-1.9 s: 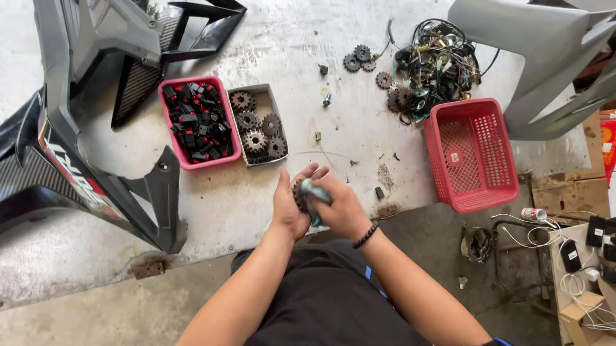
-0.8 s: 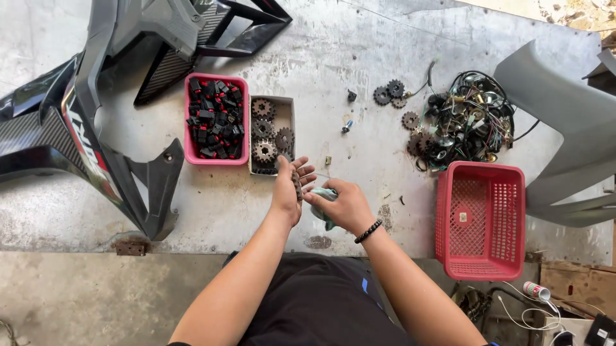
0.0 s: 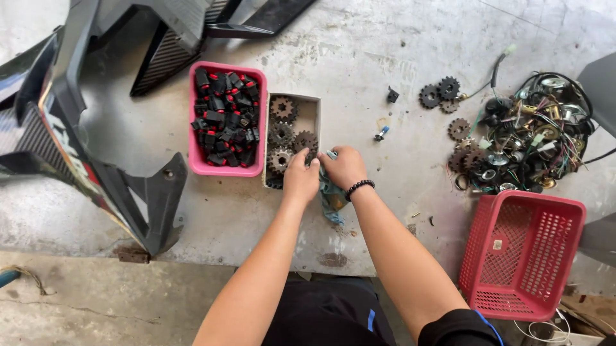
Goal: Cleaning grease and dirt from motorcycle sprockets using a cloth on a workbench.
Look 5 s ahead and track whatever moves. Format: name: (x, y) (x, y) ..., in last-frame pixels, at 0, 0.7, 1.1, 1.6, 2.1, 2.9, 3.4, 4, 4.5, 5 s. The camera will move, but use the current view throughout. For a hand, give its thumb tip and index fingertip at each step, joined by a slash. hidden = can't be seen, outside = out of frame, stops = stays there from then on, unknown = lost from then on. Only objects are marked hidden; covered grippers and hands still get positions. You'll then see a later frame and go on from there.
light blue cloth: (330, 195) (417, 132) (417, 125) (380, 206) (358, 274) (368, 286) (361, 322) (371, 289) (370, 314) (348, 313)
black sprocket: (449, 87) (449, 87) (427, 97) (394, 173) (351, 288) (363, 316) (364, 329) outside outside outside
left hand: (315, 160)/(309, 149) (414, 128)/(404, 113) (413, 120)/(409, 104) (382, 159)/(384, 175) (332, 229)/(371, 230) (335, 249)/(383, 250) (306, 266)/(367, 255) (339, 261)/(390, 267) (315, 276)/(378, 268) (311, 263)/(378, 261)
right hand: (322, 156)/(329, 162) (414, 122)/(432, 107) (411, 117)/(433, 97) (369, 209)/(374, 179) (355, 282)/(365, 261) (363, 290)/(365, 274) (359, 341)/(345, 323) (374, 299)/(379, 272) (374, 323)/(366, 305) (342, 327)/(338, 315)

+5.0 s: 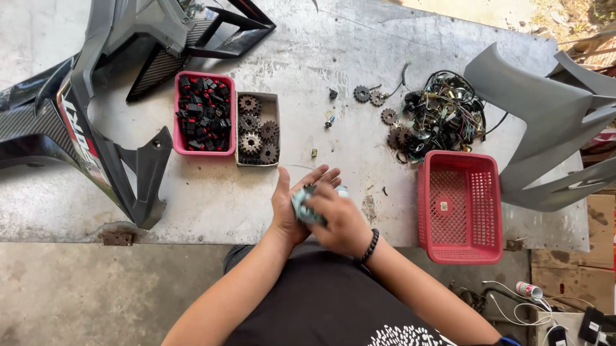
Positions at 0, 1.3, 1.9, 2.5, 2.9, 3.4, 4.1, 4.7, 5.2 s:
light blue cloth: (308, 204) (318, 194) (329, 187) (296, 191) (300, 195) (308, 185) (307, 205) (329, 201) (304, 189)
black sprocket: (309, 199) (297, 184) (299, 186) (298, 188) (298, 189) (302, 189) (306, 189) (295, 195) (278, 140)
left hand: (275, 166)/(324, 165) (259, 159)/(298, 156) (251, 163)/(312, 148) (280, 158)/(323, 153) (269, 160)/(324, 153) (290, 165)/(331, 167) (274, 165)/(322, 160) (284, 164)/(307, 172) (285, 145)/(273, 143)
right hand: (306, 219)/(301, 206) (306, 204)/(316, 180) (324, 182)/(329, 166) (302, 203)/(302, 179) (300, 202)/(299, 197) (309, 191)/(308, 185) (312, 209)/(304, 205) (336, 180)/(318, 164) (291, 153)/(292, 162)

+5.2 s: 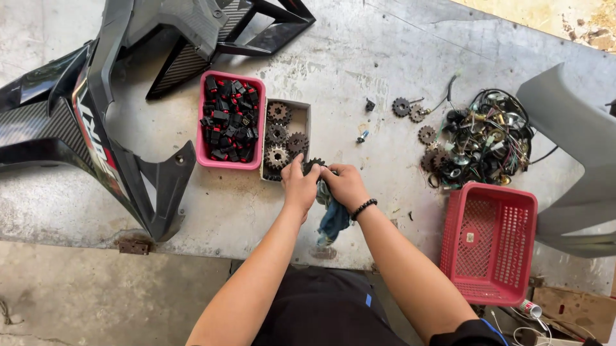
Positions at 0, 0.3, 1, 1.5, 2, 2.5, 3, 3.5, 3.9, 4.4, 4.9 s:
light blue cloth: (332, 213) (322, 197) (375, 147) (386, 145) (364, 192) (356, 219) (336, 236) (338, 233) (356, 239) (347, 232) (357, 240)
black sprocket: (315, 168) (303, 143) stops
dark grey sprocket: (401, 107) (401, 107) (401, 107) (398, 119) (385, 159) (350, 222) (345, 235) (347, 246) (349, 254) (349, 269) (350, 262)
left hand: (318, 164)/(303, 155) (312, 167)/(306, 154) (373, 143)/(367, 136) (382, 151)/(380, 127) (375, 176)/(375, 170) (332, 188)/(356, 187) (305, 189)/(357, 189) (319, 194)/(369, 199) (308, 200)/(357, 204) (316, 205)/(353, 213) (310, 202)/(360, 200)
right hand: (323, 172)/(322, 180) (310, 150)/(313, 159) (387, 127)/(387, 133) (385, 140)/(393, 128) (372, 170)/(372, 165) (359, 208)/(372, 191) (335, 242)/(333, 237) (339, 238)/(338, 237) (349, 239)/(353, 232) (338, 236)/(346, 224) (347, 243)/(351, 235)

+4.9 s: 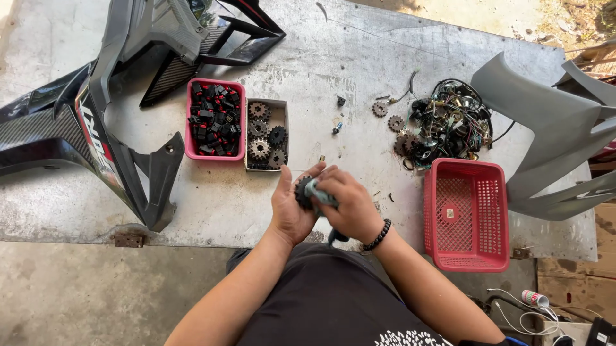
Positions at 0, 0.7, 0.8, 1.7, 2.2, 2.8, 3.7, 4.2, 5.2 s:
light blue cloth: (321, 195) (328, 185) (318, 191) (316, 185) (316, 207) (320, 182) (302, 188) (299, 180) (350, 160)
dark grey sprocket: (306, 193) (318, 201) (312, 202) (312, 202) (307, 202) (310, 200) (290, 146) (273, 146) (273, 146)
left hand: (276, 165)/(322, 163) (296, 176)/(332, 173) (288, 168)/(329, 166) (290, 173)/(323, 171) (285, 161)/(311, 165) (281, 166)/(323, 161) (286, 151)/(284, 148) (294, 146)/(292, 145) (353, 136)/(342, 129)
right hand: (314, 199)/(316, 191) (321, 183)/(326, 178) (308, 193)/(313, 184) (317, 189)/(312, 177) (313, 196)/(310, 186) (313, 182)/(312, 174) (294, 154)/(298, 156) (294, 153)/(295, 158) (351, 138)/(354, 132)

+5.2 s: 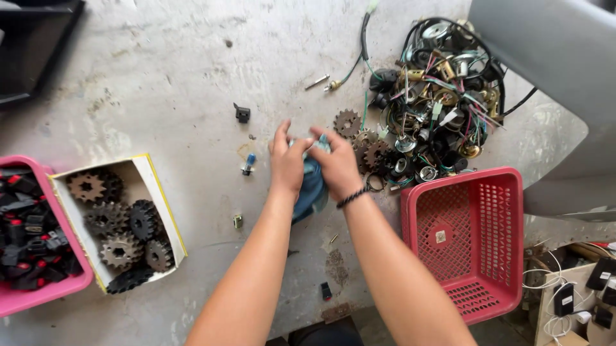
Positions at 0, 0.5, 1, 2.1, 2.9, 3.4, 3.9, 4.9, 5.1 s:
light blue cloth: (310, 183) outside outside outside outside outside outside outside (237, 341)
tarnished silver sprocket: hidden hidden outside outside outside outside outside outside (182, 311)
left hand: (309, 142)/(290, 122) (211, 299)/(276, 267) outside/(234, 322) outside/(205, 345) outside/(218, 311) (221, 322)/(276, 300) outside (166, 284)/(204, 267) (172, 262)/(196, 245)
right hand: (305, 147)/(311, 129) outside/(230, 344) outside outside outside outside outside outside/(217, 344) (203, 315)/(219, 290)

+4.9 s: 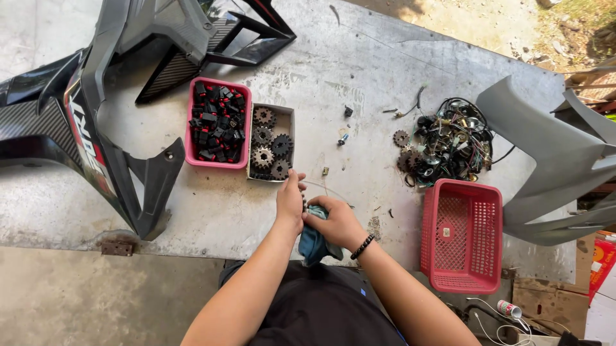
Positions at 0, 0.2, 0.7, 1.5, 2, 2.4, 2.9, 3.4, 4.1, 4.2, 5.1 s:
light blue cloth: (316, 239) (309, 223) (291, 204) (363, 183) (362, 172) (337, 217) (330, 219) (319, 203) (311, 206) (325, 204) (305, 209)
tarnished silver sprocket: (303, 203) (298, 182) (281, 168) stops
rusty brown sprocket: (401, 138) (401, 138) (401, 138) (401, 138) (385, 143) (356, 177) (343, 185) (335, 188) (317, 193) (319, 207) (305, 224)
left hand: (289, 169)/(302, 175) (288, 165)/(298, 165) (279, 175)/(277, 168) (363, 170)/(358, 162) (357, 173)/(359, 160) (339, 199)/(342, 188) (327, 205)/(324, 205) (310, 179)/(329, 174) (303, 181)/(326, 174) (302, 186)/(325, 181) (290, 187)/(327, 180)
right hand: (306, 218)/(309, 207) (299, 196)/(304, 194) (287, 179)/(291, 182) (365, 163)/(374, 154) (359, 169)/(364, 159) (336, 206)/(336, 202) (344, 199)/(345, 199) (312, 216)/(319, 193) (312, 212)/(309, 206) (328, 209)/(327, 203) (299, 211)/(300, 204)

